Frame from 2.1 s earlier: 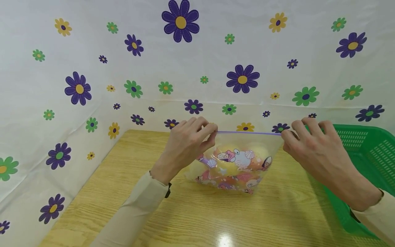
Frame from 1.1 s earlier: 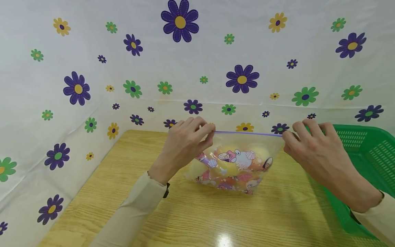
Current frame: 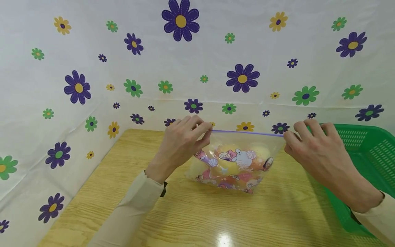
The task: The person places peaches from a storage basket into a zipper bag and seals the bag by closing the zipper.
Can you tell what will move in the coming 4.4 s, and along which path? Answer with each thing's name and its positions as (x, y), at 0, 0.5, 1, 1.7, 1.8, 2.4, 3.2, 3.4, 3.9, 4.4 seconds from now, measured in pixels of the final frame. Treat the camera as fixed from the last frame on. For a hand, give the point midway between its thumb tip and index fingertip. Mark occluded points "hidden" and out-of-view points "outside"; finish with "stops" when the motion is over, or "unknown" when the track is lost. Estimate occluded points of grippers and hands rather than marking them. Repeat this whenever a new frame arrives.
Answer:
left hand: (202, 130) (201, 129) (201, 129) (202, 134) (202, 134) (199, 135) (197, 135) (196, 135) (195, 135) (193, 135)

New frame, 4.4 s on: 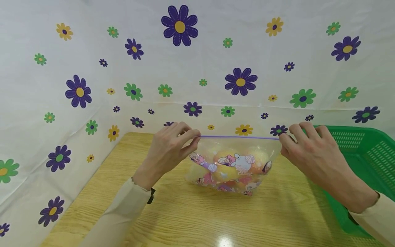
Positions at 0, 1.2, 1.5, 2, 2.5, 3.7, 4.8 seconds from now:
clear cartoon-printed zipper bag of peaches: (231, 165) (231, 165) (231, 165) (231, 165) (231, 164) (222, 161) (220, 164)
left hand: (192, 138) (187, 138) (186, 138) (184, 138) (182, 137) (172, 126) (194, 146)
right hand: (275, 145) (276, 145) (276, 145) (276, 144) (277, 144) (268, 139) (255, 161)

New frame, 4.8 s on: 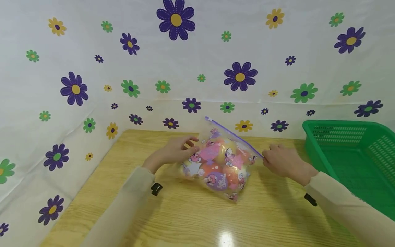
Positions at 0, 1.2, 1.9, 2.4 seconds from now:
left hand: (193, 143) (220, 155) (225, 168) unknown
right hand: (254, 157) (258, 149) (258, 150) unknown

